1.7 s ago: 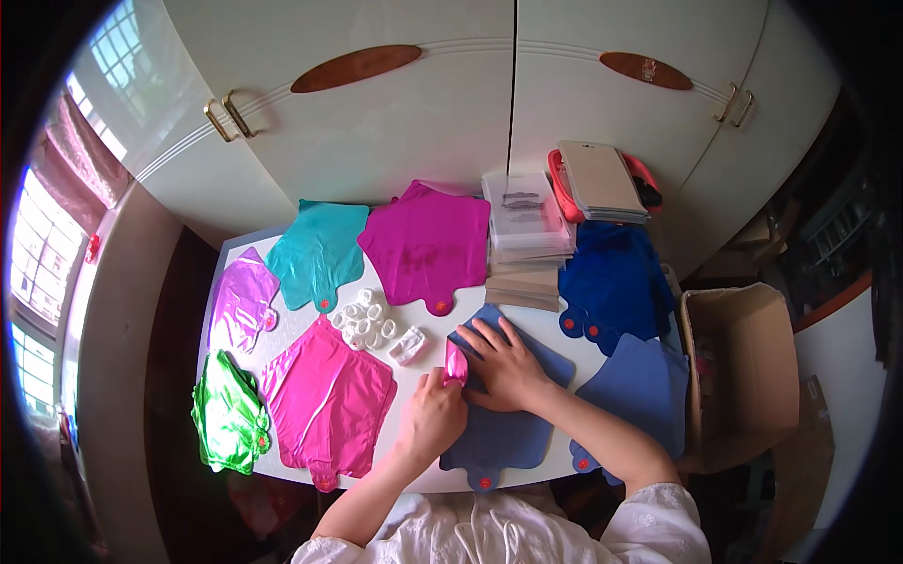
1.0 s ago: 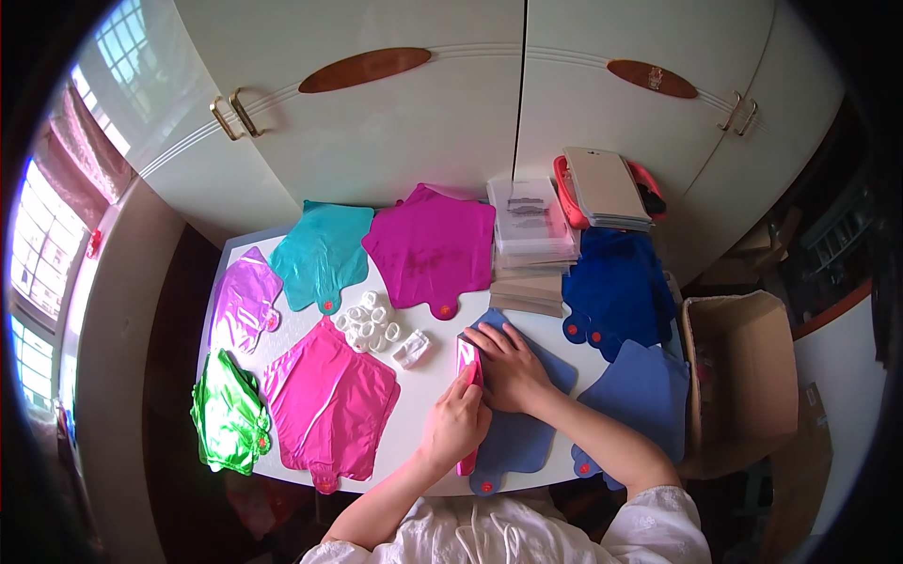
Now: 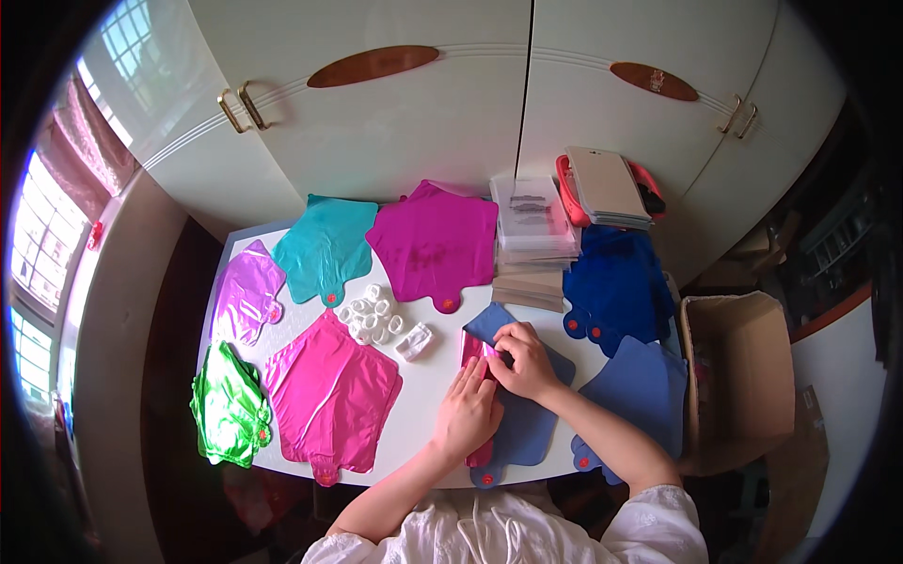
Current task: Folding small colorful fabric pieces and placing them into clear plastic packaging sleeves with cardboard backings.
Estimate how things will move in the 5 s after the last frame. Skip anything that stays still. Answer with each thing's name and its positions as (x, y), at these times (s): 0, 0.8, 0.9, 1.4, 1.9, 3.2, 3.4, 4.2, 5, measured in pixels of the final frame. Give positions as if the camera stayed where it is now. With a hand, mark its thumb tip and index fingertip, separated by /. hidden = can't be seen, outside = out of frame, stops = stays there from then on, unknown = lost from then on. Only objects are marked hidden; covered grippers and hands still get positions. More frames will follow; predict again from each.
left hand: (494, 398)/(487, 388) (474, 404)/(473, 352) (475, 403)/(474, 351) (471, 397)/(473, 350) (465, 377)/(471, 332) (470, 454)/(460, 384) (468, 427)/(456, 357) (474, 448)/(493, 377) (480, 444)/(503, 381)
right hand: (495, 354)/(502, 354) (499, 358)/(503, 357) (499, 358)/(502, 355) (484, 407)/(489, 370) (485, 418)/(489, 372) (477, 470)/(483, 384) (476, 471)/(481, 385) (508, 382)/(532, 342) (529, 363)/(541, 347)

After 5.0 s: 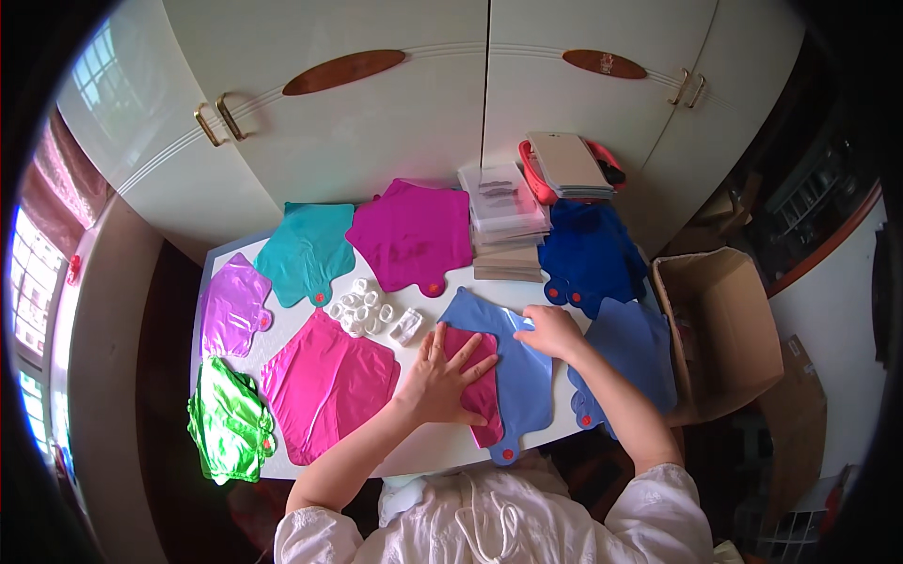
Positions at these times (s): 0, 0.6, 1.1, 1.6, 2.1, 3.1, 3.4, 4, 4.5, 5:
left hand: (483, 419)/(496, 354) (484, 418)/(494, 353) (485, 418)/(475, 353) (457, 358)/(460, 318) (468, 346)/(453, 342) (460, 345)/(452, 340) (458, 345)/(451, 339) (458, 344)/(450, 338) (482, 369)/(499, 347) (467, 326)/(471, 309)
right hand: (517, 336)/(526, 320) (526, 373)/(542, 356) (489, 396)/(493, 361) (487, 395)/(488, 367) (483, 397)/(484, 367) (483, 402)/(483, 373) stops

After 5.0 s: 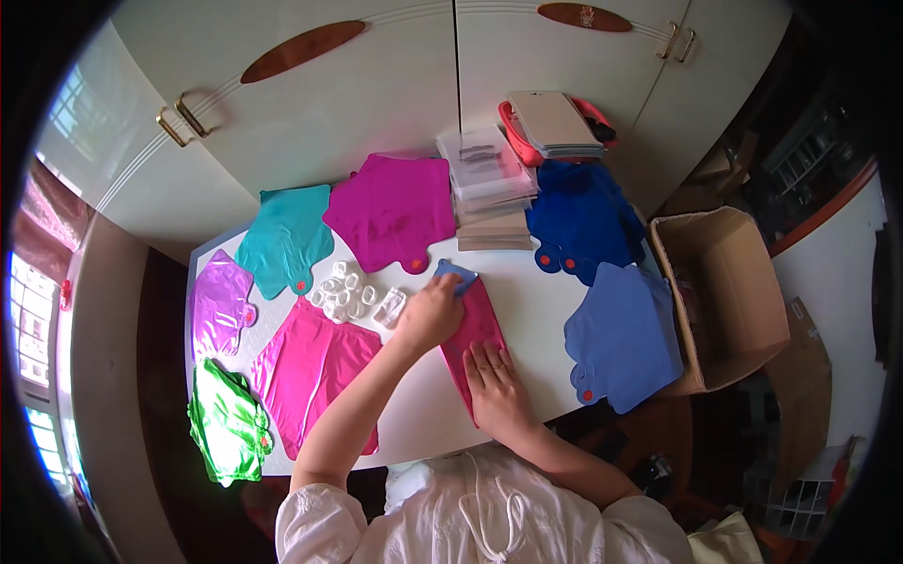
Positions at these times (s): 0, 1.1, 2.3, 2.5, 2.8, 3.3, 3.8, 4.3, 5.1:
left hand: (455, 301)/(458, 282) (445, 320)/(442, 317) (466, 337)/(481, 303) (463, 320)/(473, 285) (468, 318)/(470, 273) (477, 311)/(471, 272) stops
right hand: (473, 386)/(472, 353) (472, 386)/(469, 355) (472, 388)/(468, 357) (472, 388)/(469, 356) (473, 390)/(469, 356) (491, 304)/(500, 297) (506, 354)/(516, 322) (522, 388)/(523, 351) (494, 391)/(485, 373)

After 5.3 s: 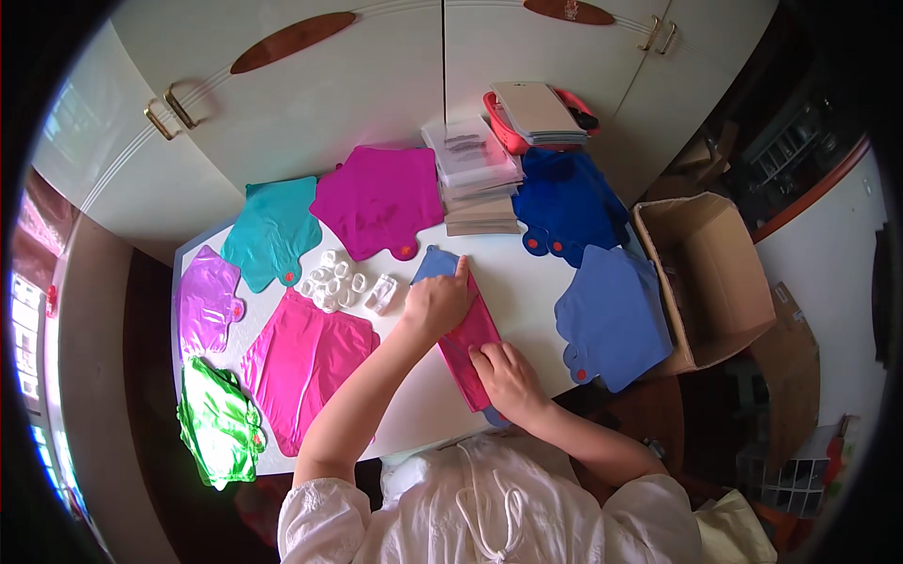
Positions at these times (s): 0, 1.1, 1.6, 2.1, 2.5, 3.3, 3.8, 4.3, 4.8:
left hand: (471, 295)/(460, 259) (471, 371)/(437, 312) (478, 353)/(447, 293) (490, 326)/(471, 274) (460, 271)/(450, 240) (446, 317)/(420, 292) (450, 341)/(430, 335) (449, 345)/(430, 341) (453, 349)/(435, 344)

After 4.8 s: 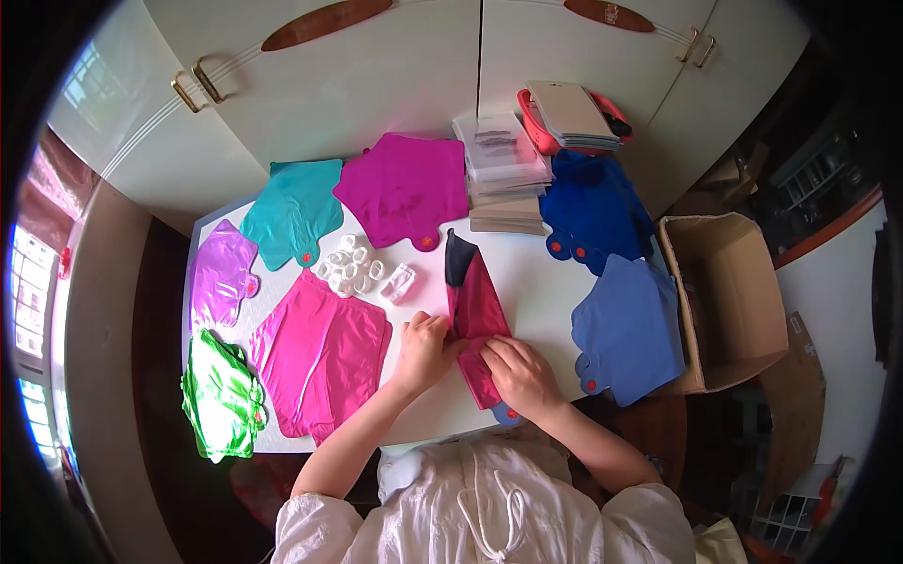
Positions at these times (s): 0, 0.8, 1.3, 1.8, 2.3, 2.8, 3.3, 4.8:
pink and blue foil balloon bundle: (480, 331) (476, 331) (477, 331) (482, 345) (496, 365) (505, 377) (504, 378) (504, 387)
left hand: (465, 345)/(447, 339) (465, 344)/(441, 347) (465, 346)/(439, 351) (462, 349)/(455, 343) (457, 358)/(473, 338) (454, 371)/(470, 341) (456, 377)/(470, 343) (456, 388)/(471, 352)
right hand: (493, 367)/(486, 349) (493, 365)/(490, 348) (495, 360)/(499, 340) (496, 358)/(504, 337) (500, 376)/(502, 343) (496, 387)/(503, 341) (525, 339)/(517, 319) (489, 404)/(473, 335)

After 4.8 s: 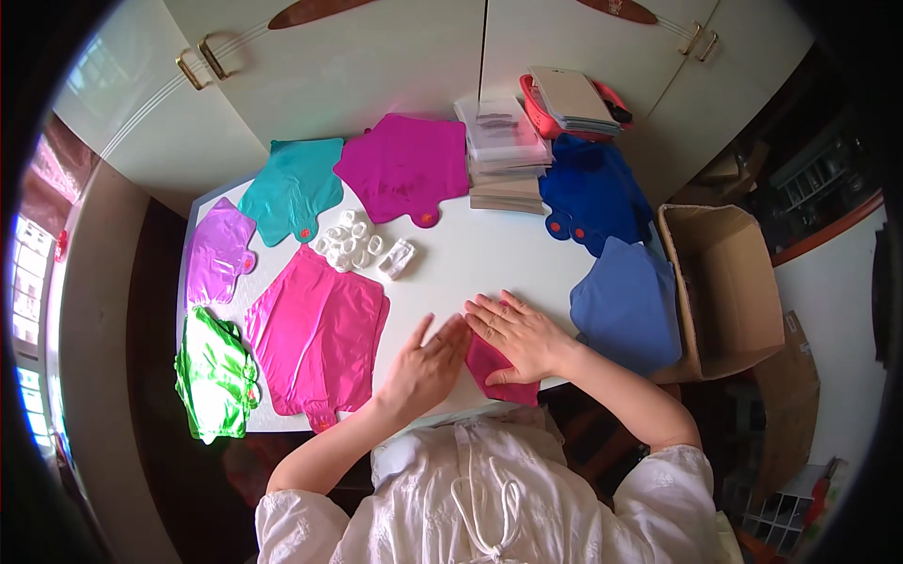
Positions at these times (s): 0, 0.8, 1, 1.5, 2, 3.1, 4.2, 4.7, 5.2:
pink and blue foil balloon bundle: (502, 365) (499, 370) (474, 356) (469, 354) (469, 350) (471, 350) (481, 349) (477, 336) (462, 342)
left hand: (454, 366)/(469, 329) (452, 383)/(460, 366) (440, 360)/(446, 354) (434, 352)/(436, 354) (435, 352)/(436, 353) (444, 347)/(442, 344) (443, 336)/(441, 336) (442, 327)/(440, 323) (428, 327)/(437, 324)
right hand: (487, 382)/(471, 312) (537, 405)/(494, 345) (492, 357)/(496, 357) (510, 337)/(490, 346) (498, 337)/(494, 336) (491, 331)/(496, 333) (495, 311)/(491, 296) (495, 321)/(496, 315) (503, 321)/(482, 318)

